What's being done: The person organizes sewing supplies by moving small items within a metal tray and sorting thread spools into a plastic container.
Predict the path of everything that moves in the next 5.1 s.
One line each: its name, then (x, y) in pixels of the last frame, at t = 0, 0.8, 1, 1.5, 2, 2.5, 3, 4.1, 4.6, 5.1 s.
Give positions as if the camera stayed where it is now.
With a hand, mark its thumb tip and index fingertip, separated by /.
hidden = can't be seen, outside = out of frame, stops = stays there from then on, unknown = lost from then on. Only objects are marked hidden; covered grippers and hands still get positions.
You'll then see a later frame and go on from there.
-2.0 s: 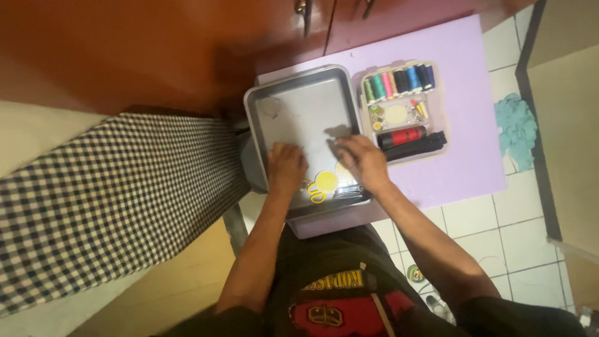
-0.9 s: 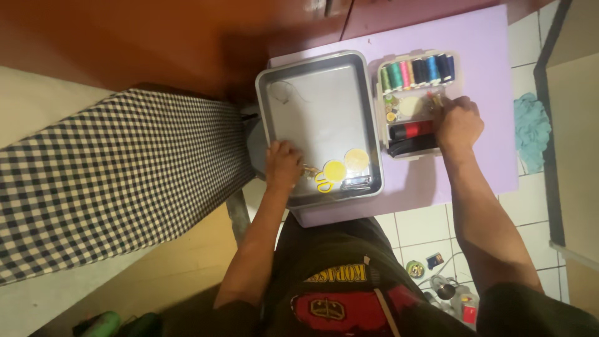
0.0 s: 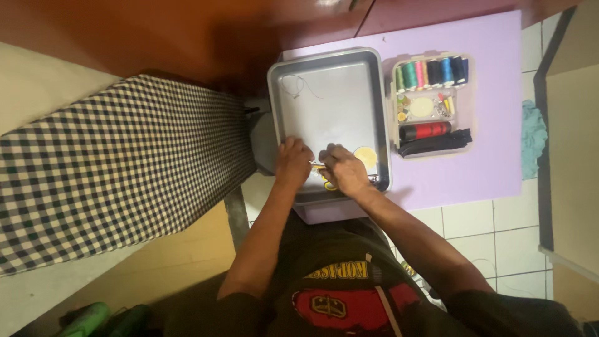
small orange sewing clip: hidden hidden hidden hidden hidden hidden hidden (378, 137) (401, 121) (425, 104)
left hand: (308, 162)/(312, 159) (320, 157)/(319, 155) (327, 163)/(325, 156) (294, 153)/(294, 146) (298, 165)/(297, 157) (298, 161)/(296, 160) (307, 155)/(303, 153) (343, 157)/(340, 152) (298, 155)/(297, 151) (287, 154)/(285, 148)
right hand: (322, 171)/(322, 160) (326, 162)/(330, 151) (336, 162)/(337, 158) (443, 114)/(446, 115) (393, 124)/(395, 122) (306, 172)/(302, 165) (409, 130)/(417, 126) (391, 140)/(389, 138) (445, 109)/(448, 116) (320, 159)/(317, 149)

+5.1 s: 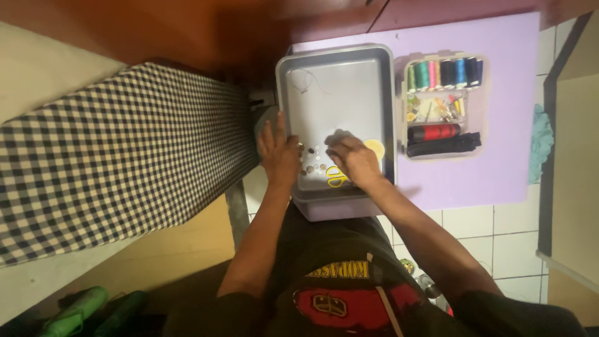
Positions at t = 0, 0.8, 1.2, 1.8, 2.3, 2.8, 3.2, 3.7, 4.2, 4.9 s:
small dark button: (311, 151) (311, 151) (311, 151) (311, 151) (320, 150) (338, 139) (416, 106) hidden hidden hidden
left hand: (296, 149)/(294, 142) (310, 154)/(307, 152) (306, 154)/(303, 154) (306, 149)/(304, 147) (306, 153)/(307, 148) (311, 152)/(312, 148) (321, 149)/(322, 144) (346, 146)/(343, 138) (326, 150)/(324, 140) (296, 149)/(294, 144)
right hand: (331, 155)/(328, 145) (359, 143)/(356, 139) (420, 114)/(426, 113) (376, 140)/(374, 134) (323, 152)/(321, 146) (340, 146)/(340, 141) (412, 109)/(411, 111) (361, 149)/(360, 138) (424, 120)/(425, 117) (443, 114)/(446, 107)

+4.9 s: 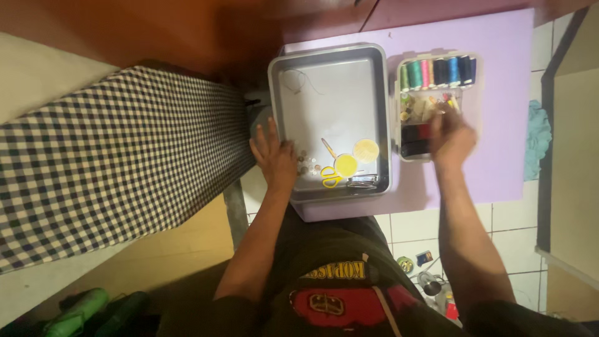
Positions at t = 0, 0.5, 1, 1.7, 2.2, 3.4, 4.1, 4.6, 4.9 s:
small pale button: hidden hidden hidden hidden (364, 142) (377, 141) hidden hidden hidden
left hand: (293, 151)/(291, 145) (296, 151)/(294, 152) (297, 155)/(294, 154) (329, 152)/(325, 148) (364, 148)/(358, 144) (375, 145)/(374, 142) (287, 143)/(288, 135) (291, 145)/(289, 148) (295, 147)/(292, 146)
right hand: (438, 113)/(441, 106) (309, 154)/(308, 152) (330, 145)/(333, 140) (407, 102)/(406, 99) (368, 148)/(366, 142) (383, 144)/(378, 139) (419, 100)/(418, 98) (404, 122)/(402, 120) (349, 150)/(349, 142)

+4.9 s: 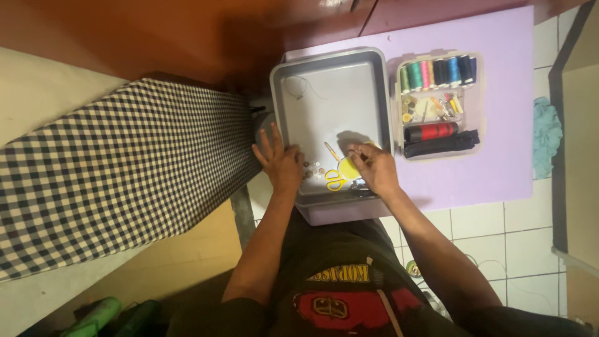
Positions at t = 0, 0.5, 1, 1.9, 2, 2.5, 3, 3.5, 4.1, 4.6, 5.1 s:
small brown button: (322, 170) (322, 170) (322, 170) (322, 170) (322, 170) (322, 170) (318, 168) (337, 161) hidden hidden hidden
left hand: (299, 155)/(296, 153) (302, 157)/(300, 159) (328, 157)/(323, 156) (297, 150)/(297, 140) (298, 149)/(298, 142) (288, 144)/(286, 141) (316, 167)/(315, 161) (320, 172)/(319, 165) (319, 171)/(320, 167) (329, 169)/(330, 164) (326, 169)/(327, 167)
right hand: (353, 156)/(352, 149) (343, 160)/(344, 151) (336, 163)/(334, 152) (415, 124)/(416, 125) (418, 124)/(420, 121) (372, 152)/(368, 143) (318, 169)/(320, 159) (333, 166)/(337, 161) (414, 126)/(410, 124) (401, 136)/(401, 129) (374, 155)/(376, 145)

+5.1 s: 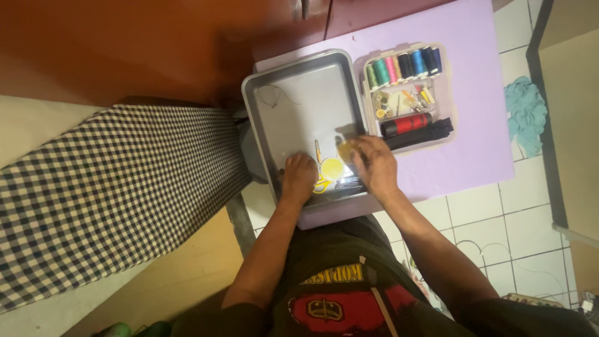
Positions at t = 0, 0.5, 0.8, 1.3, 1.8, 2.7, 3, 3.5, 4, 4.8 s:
left hand: (313, 170)/(313, 167) (303, 174)/(302, 167) (305, 177)/(302, 167) (308, 173)/(305, 167) (307, 172)/(305, 167) (298, 167)/(296, 164) (301, 173)/(300, 164) (306, 168)/(301, 168) (310, 162)/(306, 160) (349, 147)/(347, 146)
right hand: (355, 151)/(357, 141) (313, 173)/(313, 161) (313, 168)/(319, 157) (314, 171)/(313, 160) (354, 135)/(354, 133) (365, 133)/(365, 128) (311, 175)/(307, 162) (311, 167)/(312, 162) (396, 108)/(397, 110) (357, 145)/(355, 141)

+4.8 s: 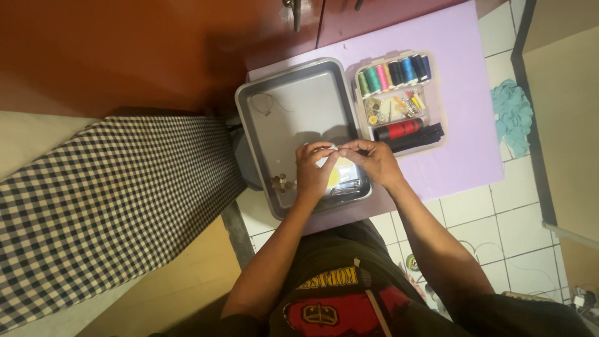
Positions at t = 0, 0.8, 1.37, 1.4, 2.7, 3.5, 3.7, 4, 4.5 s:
small round button: (339, 149) (387, 105) hidden hidden hidden hidden hidden hidden hidden
small round button: hidden hidden hidden hidden hidden (335, 149) (354, 133) hidden hidden
left hand: (337, 155)/(335, 154) (287, 179)/(281, 175) (285, 175)/(282, 178) (285, 175)/(282, 179) (295, 179)/(292, 179) (333, 155)/(330, 153) (329, 155)/(326, 149) (281, 165)/(278, 160) (284, 172)/(280, 172)
right hand: (344, 153)/(343, 150) (387, 109)/(391, 104) (303, 186)/(301, 179) (299, 188)/(299, 181) (378, 105)/(381, 101) (342, 155)/(340, 150) (361, 135)/(356, 135) (384, 97)/(390, 99) (372, 119)/(371, 114)

